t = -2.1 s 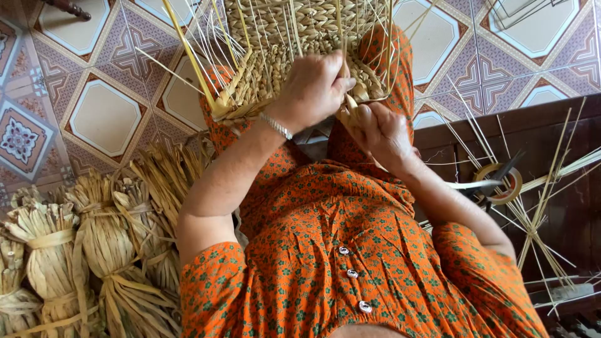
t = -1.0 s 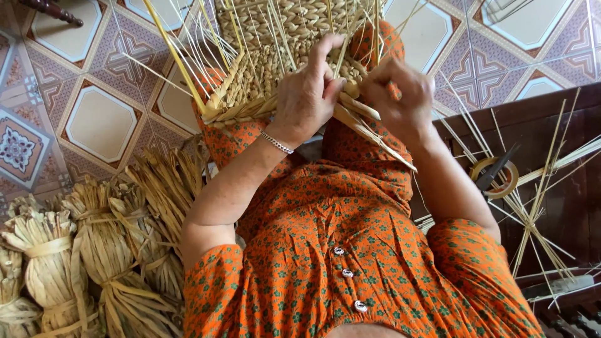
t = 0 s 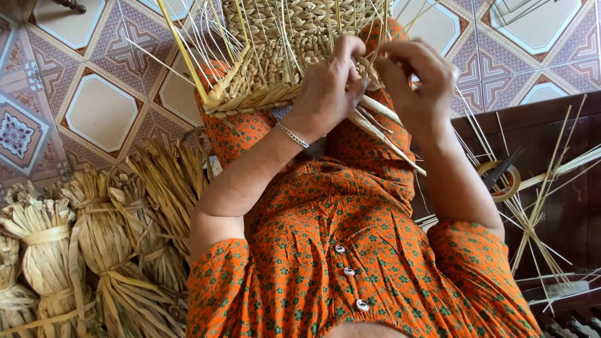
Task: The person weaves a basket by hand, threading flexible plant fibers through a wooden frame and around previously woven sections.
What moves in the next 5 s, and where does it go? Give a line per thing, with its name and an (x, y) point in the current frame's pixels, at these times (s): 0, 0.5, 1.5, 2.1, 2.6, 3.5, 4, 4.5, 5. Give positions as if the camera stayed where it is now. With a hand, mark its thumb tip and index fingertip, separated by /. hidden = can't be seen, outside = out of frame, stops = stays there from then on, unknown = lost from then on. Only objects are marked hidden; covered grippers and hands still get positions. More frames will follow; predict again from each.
partly woven basket with yellow frame: (285, 58) (285, 59) (291, 58) (275, 58) (277, 55) (275, 61) (272, 50) (281, 50) (214, 41)
long thick pale fiber strand: hidden hidden (383, 153) (392, 160) (373, 97) (376, 112) (398, 114) (413, 119) (410, 94)
short flat tan fiber strand: hidden hidden (398, 78) (386, 103) (447, 35) (393, 29) (415, 78) (412, 79) (378, 34)
left hand: (366, 74)/(360, 53) (370, 82)/(365, 76) (346, 98)/(343, 95) (363, 65)/(348, 60) (354, 93)/(347, 85) (377, 79)/(354, 74) (368, 73)/(356, 80) (369, 75)/(365, 71) (317, 41)/(314, 49)
right hand: (388, 64)/(386, 57) (380, 130)/(379, 120) (365, 89)/(397, 73) (357, 123)/(374, 92) (377, 76)/(384, 65) (403, 49)/(389, 59) (467, 62)/(460, 63) (502, 76)/(494, 79) (546, 94)/(527, 97)

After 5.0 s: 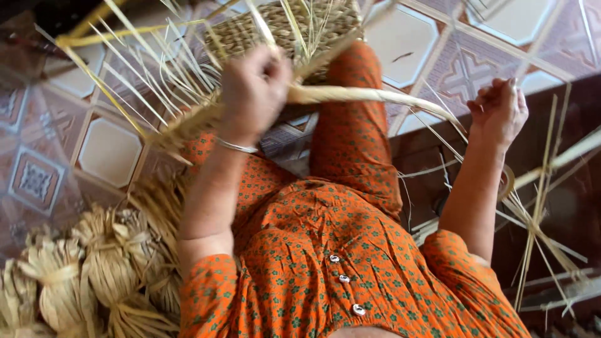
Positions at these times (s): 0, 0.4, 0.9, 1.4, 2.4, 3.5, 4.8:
partly woven basket with yellow frame: (193, 70) (178, 46) (268, 29) (279, 50) (266, 50) (284, 46) (263, 50)
long thick pale fiber strand: (376, 96) (305, 160) (243, 237) (260, 232) (330, 91) (337, 94) (312, 119)
short flat tan fiber strand: (338, 47) (184, 48) (214, 121) (236, 89) (270, 145) (286, 136) (234, 114)
left hand: (284, 60)/(283, 67) (95, 54)/(110, 69) (164, 96)/(169, 97) (205, 131)/(206, 113) (220, 121)/(216, 114) (236, 101)/(231, 111) (218, 100)/(216, 97)
right hand: (514, 82)/(497, 87) (390, 17)/(394, 5) outside (391, 14)/(394, 8) (226, 126)/(225, 118) (248, 112)/(246, 112) (239, 108)/(230, 106)

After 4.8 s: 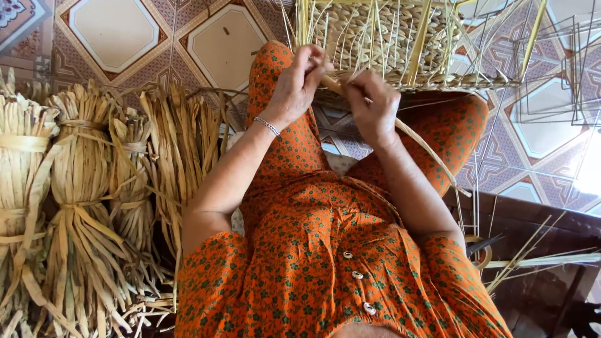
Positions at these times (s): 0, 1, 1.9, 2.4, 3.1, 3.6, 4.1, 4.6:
partly woven basket with yellow frame: (408, 45) (415, 47) (410, 49) (394, 52) (389, 63) (402, 75) (386, 80) (398, 70)
long thick pale fiber strand: (413, 136) (353, 95) (406, 134) (375, 151) (359, 154) (367, 162) (354, 152) (354, 152)
short flat tan fiber strand: (333, 84) (361, 77) (376, 72) (356, 94) (338, 100) (345, 108) (348, 104) (348, 104)
left hand: (324, 62)/(322, 57) (335, 83)/(328, 90) (328, 51)/(323, 50) (314, 60)/(311, 61) (307, 64)/(307, 61) (312, 75)/(312, 59) (197, 120)/(194, 121) (186, 148)/(186, 154)
right hand: (346, 83)/(342, 77) (363, 77)/(371, 75) (519, 90)/(502, 82) (457, 97)/(454, 94) (434, 115)/(427, 105) (497, 88)/(504, 80) (491, 115)/(494, 103) (513, 114)/(526, 115)

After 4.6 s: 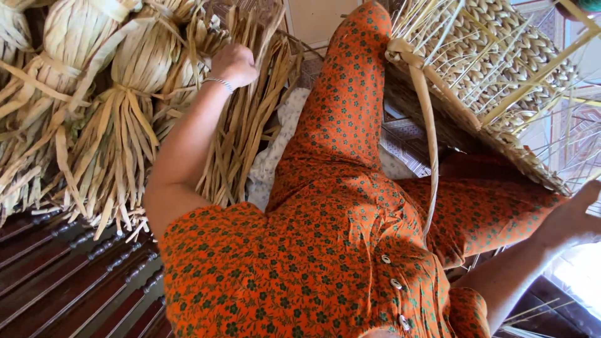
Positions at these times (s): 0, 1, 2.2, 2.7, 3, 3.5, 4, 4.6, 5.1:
partly woven basket with yellow frame: (493, 94) (518, 95) (542, 101) (534, 102) (552, 95) (541, 96) (535, 102) stops
long thick pale fiber strand: (432, 146) (432, 146) (437, 104) (454, 111) hidden hidden hidden hidden hidden
long brown fiber strand: (258, 61) (503, 195) (553, 170) (535, 180) (509, 175) (475, 163) (456, 129) (463, 122) (517, 159)
slender tan fiber strand: (242, 94) (346, 134) (356, 138) stops
left hand: (250, 72)/(247, 77) (340, 145)/(333, 131) (438, 58)/(458, 30) (440, 70)/(451, 70) (428, 101)/(448, 89) (445, 88)/(447, 82) (454, 64)/(483, 33) (455, 78)/(467, 87) (439, 121)/(446, 103)
right hand: (592, 193)/outside outside (438, 95)/(456, 96) (468, 132)/(472, 128) (485, 123)/(475, 110) (471, 108)/(484, 112) (458, 127)/(472, 123) (446, 137)/(464, 129) (500, 107)/(494, 108)

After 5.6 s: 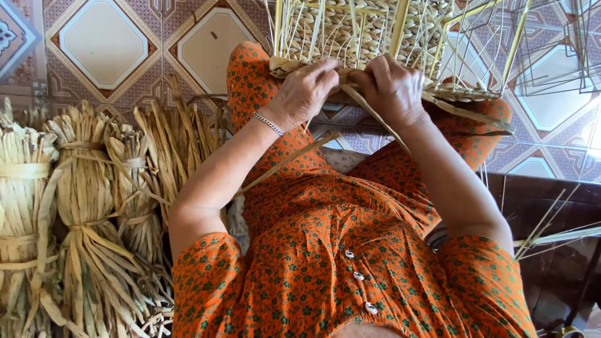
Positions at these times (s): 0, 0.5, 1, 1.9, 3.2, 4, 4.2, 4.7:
long brown fiber strand: (432, 100) (429, 146) (422, 106) (395, 143) (419, 112) (438, 138) (442, 136) (435, 118)
slender tan fiber strand: (285, 161) (285, 161) (285, 161) (285, 161) (517, 115) (459, 60) (465, 120) (476, 114)
left hand: (337, 75)/(333, 78) (344, 65)/(338, 29) (342, 69)/(354, 71) (346, 72)/(359, 76) (354, 70)/(351, 70) (348, 80)/(350, 78) (355, 63)/(355, 59) (364, 64)/(376, 64)
right hand: (348, 70)/(372, 77) (354, 104)/(366, 90) (394, 102)/(393, 100) (374, 72)/(393, 74) (519, 103)/(518, 109) (359, 73)/(378, 78) (374, 86)/(384, 84) (405, 113)/(407, 111)

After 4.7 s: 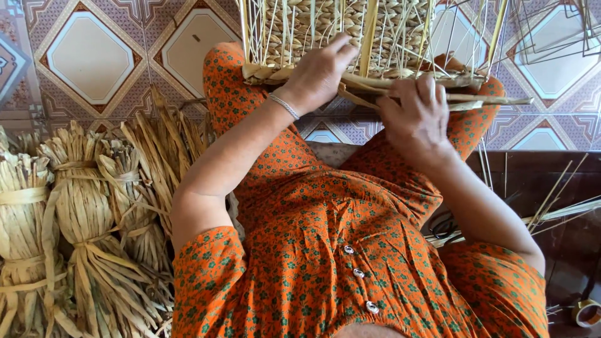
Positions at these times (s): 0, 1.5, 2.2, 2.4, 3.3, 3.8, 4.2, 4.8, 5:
partly woven basket with yellow frame: (368, 42) (362, 28) (354, 42) (358, 44) (350, 65) (334, 82) (316, 87) (326, 82) (326, 82)
long brown fiber strand: (413, 105) (371, 94) (380, 121) (384, 121) (379, 132) (355, 137) stops
slender tan fiber strand: (451, 98) (444, 90) (391, 111) (394, 122) (378, 126) (386, 145) (379, 150) (375, 138) (375, 138)
tan fiber strand with frayed end: hidden hidden hidden hidden hidden hidden (190, 210) (207, 186) (240, 191)
left hand: (339, 58)/(350, 57) (331, 67)/(331, 70) (331, 59)/(333, 48) (336, 65)/(339, 50) (329, 77)/(328, 66) (197, 137)/(199, 130) (194, 182)/(195, 183) (209, 202)/(200, 203) (241, 203)/(232, 199)
right hand: (383, 104)/(384, 101) (353, 56)/(380, 60) (426, 136)/(443, 142) (426, 153)/(434, 154) (433, 164)/(439, 160) (341, 147)/(328, 131) (320, 140)/(311, 121) (300, 166)/(288, 148) (272, 159)/(264, 151)

